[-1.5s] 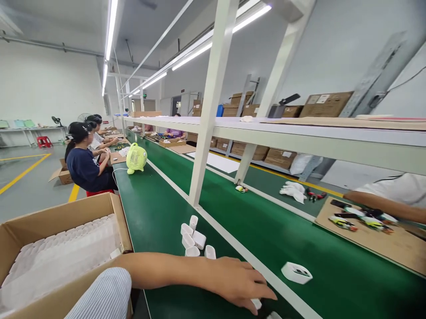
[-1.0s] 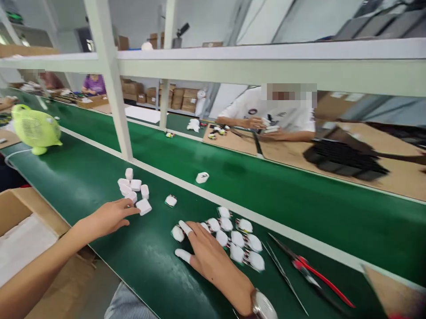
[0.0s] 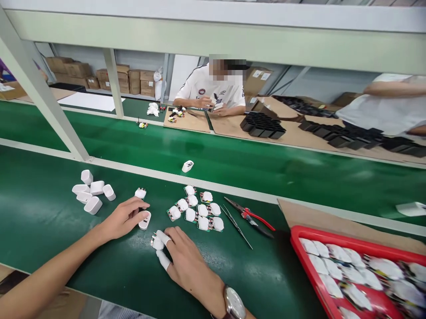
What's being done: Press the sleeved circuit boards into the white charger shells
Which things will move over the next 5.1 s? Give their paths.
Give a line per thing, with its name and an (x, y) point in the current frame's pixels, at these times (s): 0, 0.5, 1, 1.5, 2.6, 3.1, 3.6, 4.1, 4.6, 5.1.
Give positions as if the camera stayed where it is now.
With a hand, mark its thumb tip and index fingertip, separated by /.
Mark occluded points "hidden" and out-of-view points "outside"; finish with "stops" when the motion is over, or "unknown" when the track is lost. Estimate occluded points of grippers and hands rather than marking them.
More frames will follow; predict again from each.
white charger shell: (144, 220) (150, 226) (149, 228) (152, 226) (156, 229) (156, 230) (156, 229) (158, 227) (160, 224) (126, 152)
white-sleeved circuit board: (157, 241) (162, 229) (157, 229) (153, 227) hidden hidden hidden hidden hidden hidden
metal tweezers: (236, 226) (236, 226) (236, 226) (236, 226) (235, 221) (177, 233) (177, 230) (245, 226) (246, 234) (248, 241)
left hand: (147, 215)/(151, 207) (148, 234)/(156, 207) (149, 235)/(156, 207) (150, 236)/(157, 209) (152, 234)/(156, 238) (151, 235)/(156, 219) (152, 236)/(155, 219) (154, 237)/(161, 231) (153, 232)/(157, 235) (131, 152)/(129, 153)
right hand: (164, 250)/(160, 243) (170, 236)/(163, 223) (167, 239)/(159, 234) (158, 238)/(153, 232) (243, 237)/(242, 226) (198, 250)/(186, 247) (192, 239)/(182, 244) (249, 245)/(242, 233) (243, 244)/(241, 237) (193, 230)/(184, 223)

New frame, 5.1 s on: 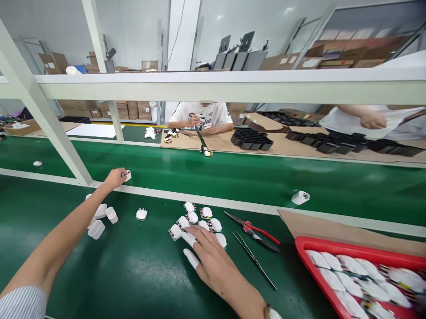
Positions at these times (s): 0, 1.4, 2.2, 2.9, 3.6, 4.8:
white charger shell: (126, 175) (282, 200) stops
white charger shell: (112, 214) (147, 241) (146, 245) (146, 246) (145, 247) (165, 240)
white-sleeved circuit board: (141, 214) (160, 242) (154, 249) (153, 250) hidden hidden
left hand: (132, 175)/(130, 175) (149, 253)/(152, 225) (156, 254)/(152, 238) (158, 258)/(155, 240) (157, 261)/(155, 258) (156, 255)/(158, 259)
right hand: (194, 249)/(184, 243) (168, 250)/(160, 236) (163, 260)/(157, 242) (160, 259)/(152, 242) (155, 261)/(145, 253) (178, 239)/(171, 227)

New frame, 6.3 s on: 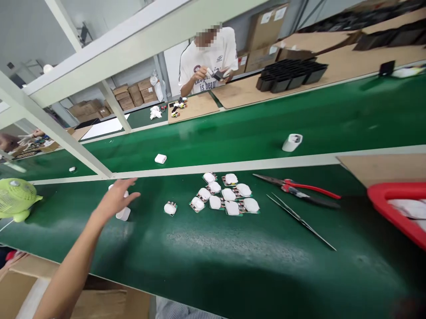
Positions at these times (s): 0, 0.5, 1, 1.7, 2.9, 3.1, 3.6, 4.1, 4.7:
white charger shell: (123, 214) (123, 214) (123, 214) (137, 214) (173, 222) (173, 223) (174, 225) stops
white charger shell: hidden (127, 190) (123, 189) (135, 195) stops
white-sleeved circuit board: (170, 208) (170, 208) (170, 208) (177, 219) (177, 218) (176, 222) (176, 223) hidden hidden
left hand: (141, 197)/(140, 183) (128, 192)/(130, 185) (128, 186)/(128, 184) (135, 219)/(135, 223) (177, 231)/(178, 214) (177, 226)/(178, 212) (178, 228)/(180, 214) (181, 233)/(184, 219) (179, 234)/(184, 222)

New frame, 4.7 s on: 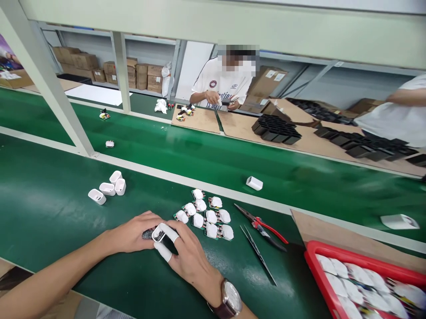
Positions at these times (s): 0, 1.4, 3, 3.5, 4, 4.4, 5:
white charger shell: (159, 233) (160, 153) hidden hidden (272, 179) (267, 178) (267, 178)
white charger shell: (120, 187) (120, 187) hidden hidden hidden (145, 208) (152, 206)
white-sleeved circuit board: (110, 144) (110, 144) (110, 144) (110, 144) (110, 144) (159, 216) (168, 224)
left hand: (160, 242)/(169, 232) (157, 154)/(154, 152) unknown
right hand: (162, 241)/(158, 231) (181, 224)/(178, 214) (167, 159)/(173, 153) unknown

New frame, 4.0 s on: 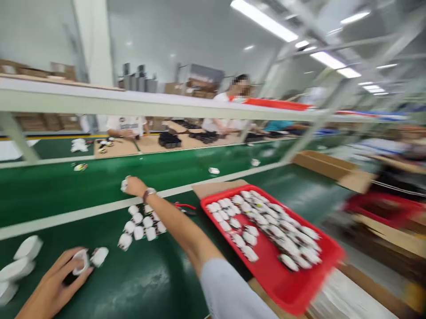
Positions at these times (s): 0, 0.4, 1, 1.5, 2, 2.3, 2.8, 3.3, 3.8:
white charger shell: hidden (73, 264) (81, 256) (77, 276) (78, 280) (79, 279) (81, 281) (77, 283) (82, 275)
white-sleeved circuit board: (99, 257) (94, 260) (101, 262) (93, 267) (87, 278) (86, 279) hidden hidden hidden
right hand: (116, 196)/(119, 189) (96, 261)/(104, 249) (109, 265)/(97, 260) (103, 272)/(95, 255) (102, 281)/(88, 269) (101, 281)/(85, 274) (94, 286)/(89, 282) (101, 287)/(90, 293) (94, 284)/(85, 283)

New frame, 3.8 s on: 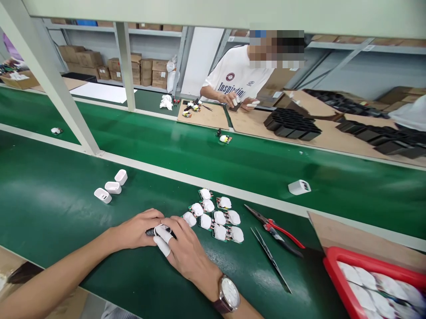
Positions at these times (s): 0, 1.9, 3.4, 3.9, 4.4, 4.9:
white charger shell: (162, 230) (149, 151) stops
white charger shell: (120, 177) (120, 177) (120, 177) (120, 173) (119, 169) (156, 217)
white-sleeved circuit board: (190, 218) hidden (176, 221) (172, 221) (173, 223) (176, 235)
white-sleeved circuit board: (57, 130) (57, 130) hidden (139, 175) (151, 193) (151, 193)
left hand: (165, 239)/(167, 234) (167, 259)/(168, 207) (132, 145)/(130, 140) (140, 176)/(145, 178) (125, 172)/(127, 166) (159, 237)/(166, 207)
right hand: (164, 238)/(157, 232) (180, 245)/(174, 229) (178, 228)/(179, 221) (187, 234)/(172, 219) (180, 229)/(173, 215) (192, 247)/(176, 235)

